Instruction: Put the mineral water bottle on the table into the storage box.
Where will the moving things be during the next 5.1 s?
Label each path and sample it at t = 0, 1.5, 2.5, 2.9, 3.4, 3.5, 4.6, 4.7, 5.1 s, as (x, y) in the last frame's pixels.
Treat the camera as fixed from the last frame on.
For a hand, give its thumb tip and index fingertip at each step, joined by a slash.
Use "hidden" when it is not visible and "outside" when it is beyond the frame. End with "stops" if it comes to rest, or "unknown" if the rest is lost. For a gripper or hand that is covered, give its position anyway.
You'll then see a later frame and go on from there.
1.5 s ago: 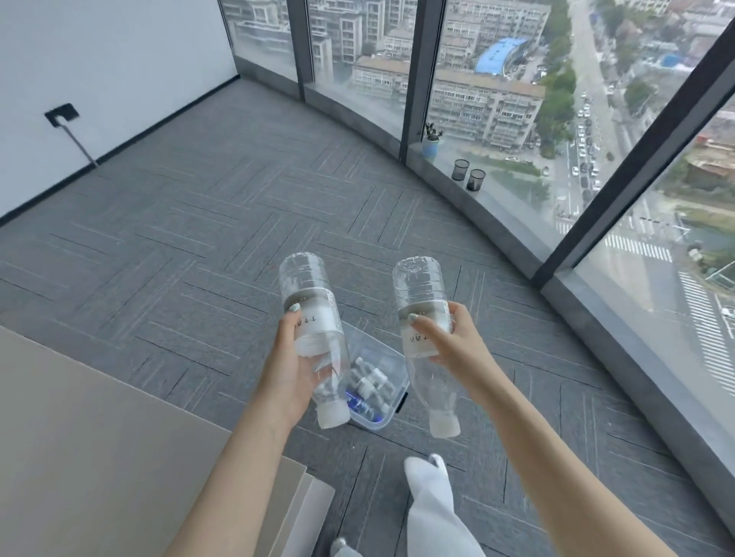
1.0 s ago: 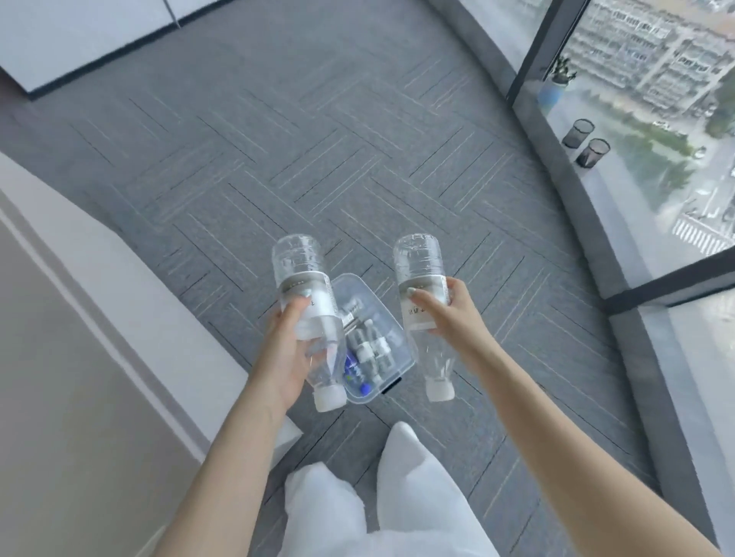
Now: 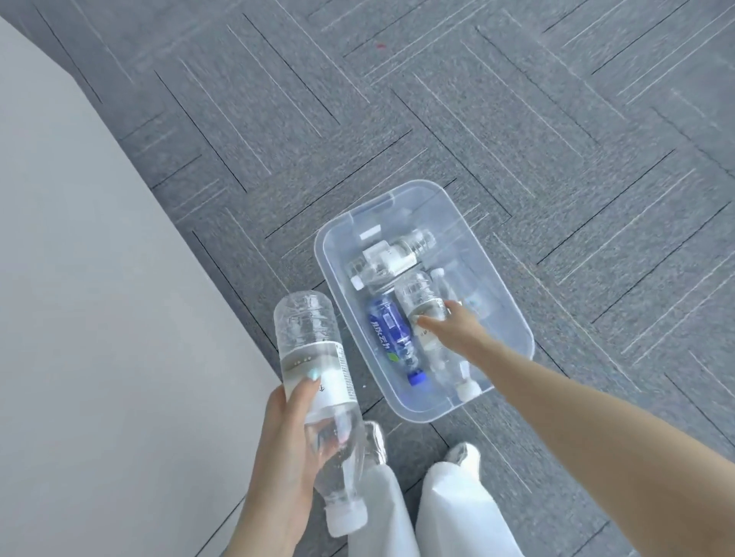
clear bottle with gray-white label: (320, 404) (499, 312) hidden hidden hidden hidden hidden hidden hidden
left hand: (316, 374)/(327, 370) (490, 186)/(463, 159) unknown
right hand: (415, 314)/(442, 296) (591, 239)/(583, 184) unknown

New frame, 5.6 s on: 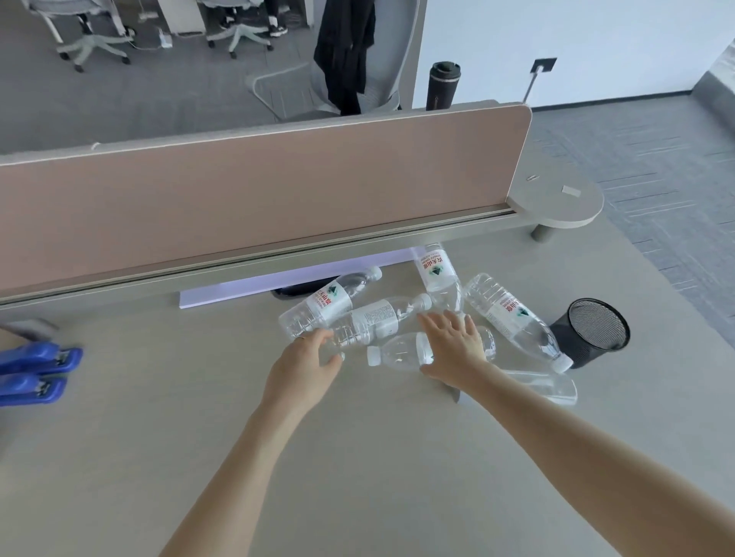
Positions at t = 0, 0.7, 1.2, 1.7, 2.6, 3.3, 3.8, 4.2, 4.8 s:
clear bottle with red-green label: (432, 350) (429, 367) (425, 383) (489, 331) hidden hidden hidden outside outside
clear bottle with red-green label: (327, 303) (326, 296) (323, 308) (396, 285) hidden hidden outside outside outside
left hand: (336, 348)/(331, 328) (359, 290)/(326, 278) (346, 316)/(321, 302) (427, 316)/(397, 271) unknown
right hand: (422, 363)/(419, 308) (428, 403)/(418, 348) (422, 419)/(413, 356) (482, 366)/(502, 301) unknown

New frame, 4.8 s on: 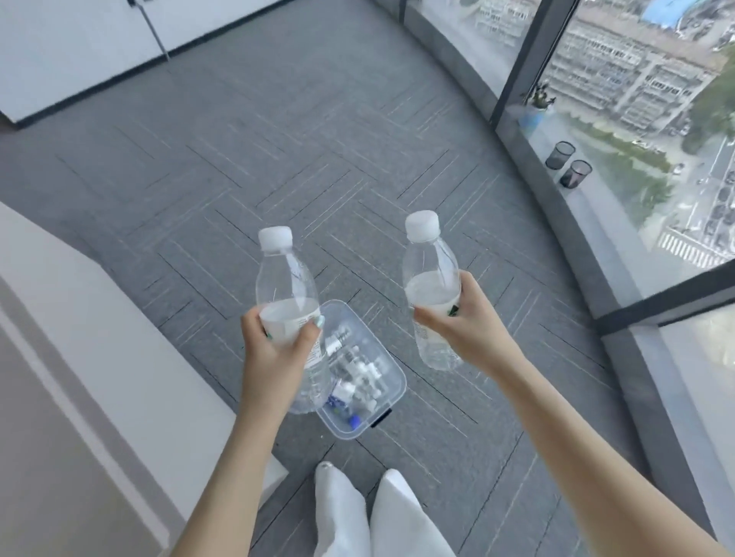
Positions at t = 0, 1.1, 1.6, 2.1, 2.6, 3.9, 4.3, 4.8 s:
clear bottle with red-green label: (433, 294) (340, 358) hidden hidden hidden hidden hidden hidden
clear bottle with red-green label: (292, 322) (279, 396) (292, 366) (306, 335) (333, 320) hidden hidden hidden
left hand: (314, 318)/(280, 304) (288, 391)/(272, 391) (302, 362)/(286, 356) (317, 341)/(298, 322) (319, 346)/(303, 328) outside unknown
right hand: (409, 306)/(430, 276) (334, 367)/(350, 354) (353, 374)/(365, 360) (369, 380)/(375, 370) (352, 369)/(358, 358) outside unknown

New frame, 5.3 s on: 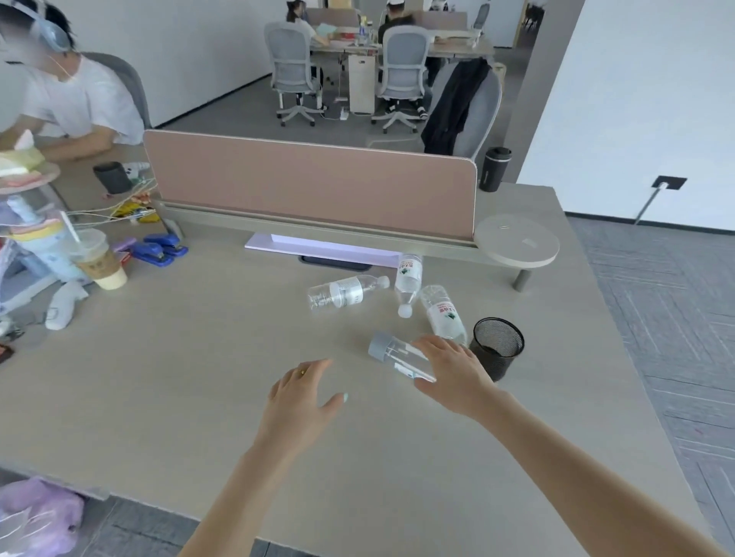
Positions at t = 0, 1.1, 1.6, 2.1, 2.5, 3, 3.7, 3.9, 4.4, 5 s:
clear bottle with white label: (346, 292) (346, 292) (352, 291) (356, 305) (434, 317) outside outside outside outside outside
cylindrical bottle with wide gray cap: (408, 359) (412, 352) (402, 340) (415, 318) (508, 358) outside hidden hidden outside outside
left hand: (341, 385)/(327, 349) (350, 296)/(355, 275) (359, 302)/(349, 279) (363, 308)/(365, 282) (439, 328)/(440, 281) outside outside outside outside outside
right hand: (414, 374)/(410, 337) (401, 363)/(425, 346) (391, 349)/(418, 337) (402, 333)/(431, 323) (481, 375)/(532, 363) outside unknown

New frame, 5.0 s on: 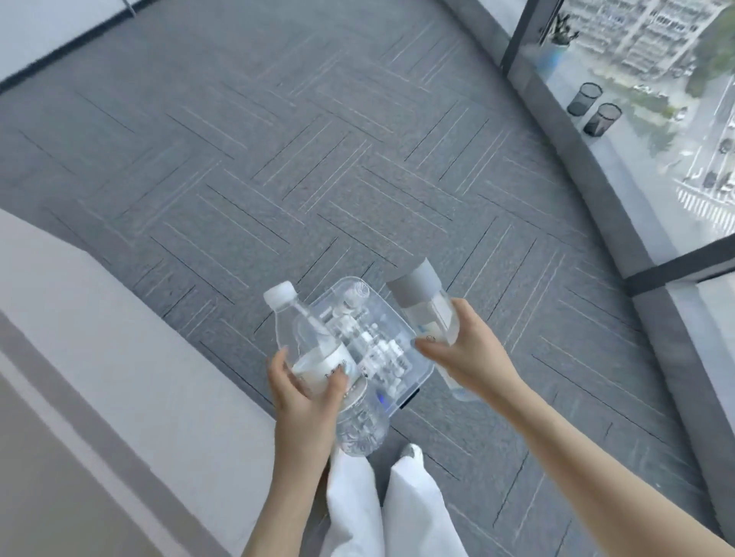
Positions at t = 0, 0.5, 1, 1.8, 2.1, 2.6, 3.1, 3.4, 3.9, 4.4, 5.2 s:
clear bottle with white label: (327, 370) (339, 374) (336, 372) (337, 358) (337, 358) (337, 358) hidden hidden hidden hidden hidden
cylindrical bottle with wide gray cap: (434, 326) (378, 324) (384, 342) (386, 336) (386, 336) hidden hidden hidden hidden hidden hidden
left hand: (340, 366)/(297, 342) (337, 351)/(315, 357) (339, 349)/(317, 351) (348, 331)/(331, 327) (343, 304)/(329, 296) (202, 282)/(173, 259) outside unknown
right hand: (415, 337)/(432, 305) (372, 332)/(387, 313) (385, 336)/(400, 320) (379, 325)/(381, 313) (369, 285)/(368, 271) (229, 229)/(211, 200) outside unknown

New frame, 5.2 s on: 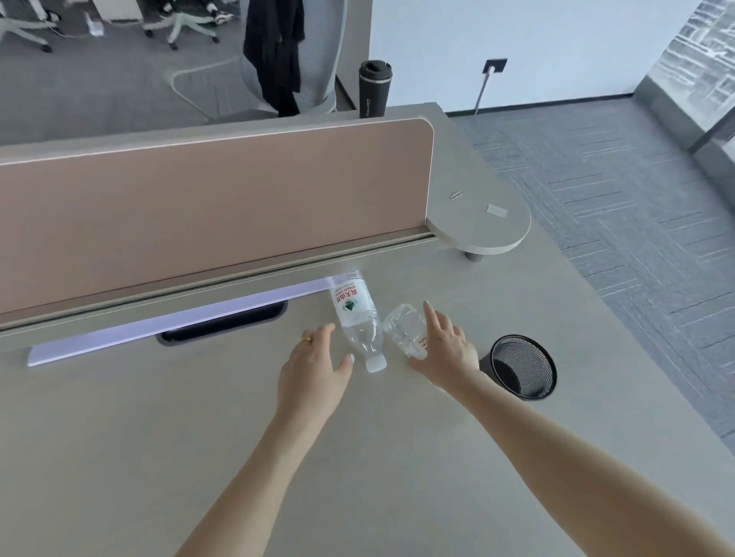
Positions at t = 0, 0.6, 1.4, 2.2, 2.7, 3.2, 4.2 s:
clear bottle with red-lettered label: (425, 348) (445, 384) (496, 406) hidden hidden hidden outside
clear bottle with red-lettered label: (357, 316) (357, 319) (392, 344) outside hidden hidden outside
left hand: (347, 346)/(328, 316) (362, 279)/(316, 287) (428, 341)/(393, 323) unknown
right hand: (408, 358)/(428, 300) (422, 370)/(453, 323) (471, 399)/(517, 334) unknown

